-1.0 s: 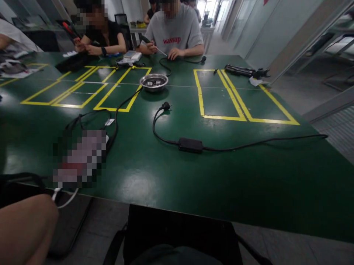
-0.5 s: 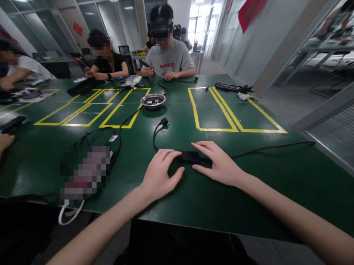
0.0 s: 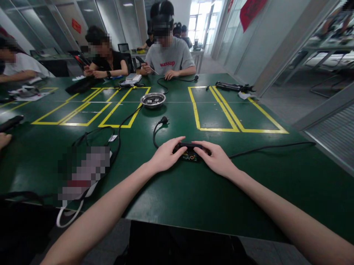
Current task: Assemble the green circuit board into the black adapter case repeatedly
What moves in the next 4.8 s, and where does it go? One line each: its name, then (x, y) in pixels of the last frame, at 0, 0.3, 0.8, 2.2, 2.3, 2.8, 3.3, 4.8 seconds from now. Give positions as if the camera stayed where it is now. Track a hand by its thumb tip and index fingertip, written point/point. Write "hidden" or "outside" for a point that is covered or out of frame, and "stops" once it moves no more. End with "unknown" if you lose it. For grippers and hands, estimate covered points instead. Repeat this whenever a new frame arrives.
black adapter case lid: (189, 146) (188, 144) (186, 140) (186, 133) stops
green circuit board with power cord: (189, 157) (189, 156) (195, 150) (186, 145) (185, 144) (186, 144) (188, 147) (186, 148)
left hand: (186, 150)/(187, 142) (187, 162)/(182, 143) (190, 156)/(191, 151) (183, 150)/(185, 144) (179, 145)/(182, 143) (175, 143)/(180, 144) (175, 146)/(179, 147) (176, 143)/(176, 145)
right hand: (194, 149)/(189, 146) (193, 142)/(191, 146) (190, 155)/(187, 143) (187, 143)/(184, 143) (185, 142)/(183, 141) (190, 141)/(189, 138) (204, 151)/(200, 152) (193, 138)/(194, 138)

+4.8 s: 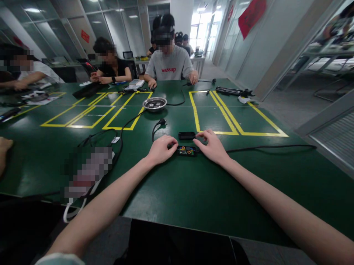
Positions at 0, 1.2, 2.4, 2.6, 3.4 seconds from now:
black adapter case lid: (187, 135) (186, 142) (185, 148) stops
left hand: (177, 146)/(177, 148) (177, 144)/(178, 140) (179, 155)/(181, 147) (179, 156)/(181, 149) (182, 157)/(186, 149)
right hand: (194, 141)/(195, 141) (193, 147)/(192, 140) (191, 156)/(190, 152) (188, 155)/(189, 153) (188, 155)/(179, 146)

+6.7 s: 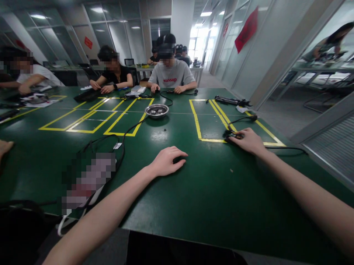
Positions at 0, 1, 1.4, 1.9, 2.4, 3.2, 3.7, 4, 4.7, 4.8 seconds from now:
black adapter case lid: (229, 133) (192, 158) (192, 153) stops
black adapter case base: (229, 139) (198, 178) stops
green circuit board with power cord: (233, 136) (201, 165) (194, 164) (192, 163) (190, 159) (192, 168) (192, 171) (191, 169) stops
left hand: (184, 162)/(188, 159) (188, 174)/(192, 163) (186, 174)/(193, 159) (184, 163)/(185, 163) (182, 158)/(181, 160) (182, 168)/(182, 168) (183, 170)/(182, 169) (182, 167)/(181, 168) (181, 156)/(182, 150) (182, 158)/(183, 152)
right hand: (228, 138)/(234, 138) (202, 170)/(199, 163) (198, 167)/(194, 165) (195, 170)/(190, 159) (200, 160)/(196, 158) (204, 171)/(202, 171) (204, 173)/(203, 175) (202, 169)/(204, 174) (197, 158)/(194, 146) (196, 158)/(192, 150)

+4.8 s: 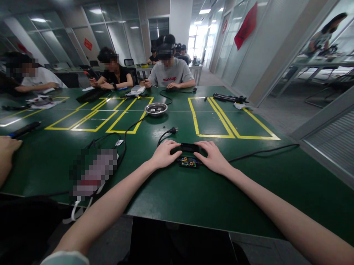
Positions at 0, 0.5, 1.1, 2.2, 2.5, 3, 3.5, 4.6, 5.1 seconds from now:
black adapter case lid: (189, 148) (191, 148) (191, 151) (188, 159) (187, 159) (188, 161) (194, 153) (200, 152) (201, 152)
black adapter case base: (189, 164) (189, 164) (189, 164) (187, 165) (187, 164) (188, 166) (193, 158) (198, 158) (199, 157)
left hand: (180, 153)/(181, 147) (179, 152)/(181, 150) (179, 150)/(181, 150) (181, 164)/(180, 153) (183, 169)/(183, 157) (185, 171)/(183, 160) (187, 159)/(191, 149) (193, 161)/(196, 150) (193, 160)/(199, 150)
right hand: (194, 153)/(190, 146) (195, 156)/(191, 146) (195, 158)/(190, 150) (196, 168)/(191, 164) (195, 170)/(191, 162) (194, 170)/(194, 167) (201, 159)/(198, 154) (206, 158)/(200, 152) (207, 158)/(201, 151)

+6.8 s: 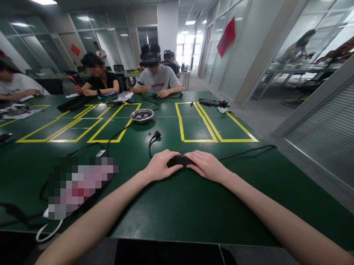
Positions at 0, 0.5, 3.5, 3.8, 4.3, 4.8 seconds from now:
black adapter case lid: (182, 160) (184, 161) (248, 135) (248, 135) (219, 142) (181, 150)
black adapter case base: (182, 164) (184, 165) hidden (193, 152) (187, 170) (177, 178)
green circuit board with power cord: hidden hidden hidden (197, 149) (188, 163) (187, 165)
left hand: (182, 166)/(181, 157) (182, 169)/(181, 161) (179, 170)/(185, 165) (178, 167)/(184, 157) (180, 166)/(185, 161) (178, 171)/(180, 166)

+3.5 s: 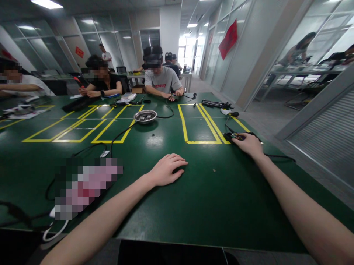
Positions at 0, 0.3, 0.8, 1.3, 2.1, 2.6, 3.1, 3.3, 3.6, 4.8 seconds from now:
black adapter case lid: (254, 136) (254, 136) (224, 143) (186, 151) (180, 157) stops
black adapter case base: hidden (196, 154) (191, 171) (181, 179) stops
green circuit board with power cord: hidden (200, 150) (192, 164) (191, 167) (185, 165) (179, 168) (178, 164) (178, 167) (179, 169) (181, 164)
left hand: (183, 172)/(189, 167) (182, 168)/(188, 159) (184, 167)/(188, 162) (181, 173)/(184, 167) (182, 174)/(183, 159) (175, 185)/(177, 162) (177, 183)/(173, 163) (177, 176)/(174, 164) (171, 169)/(171, 169) (176, 170)/(177, 161)

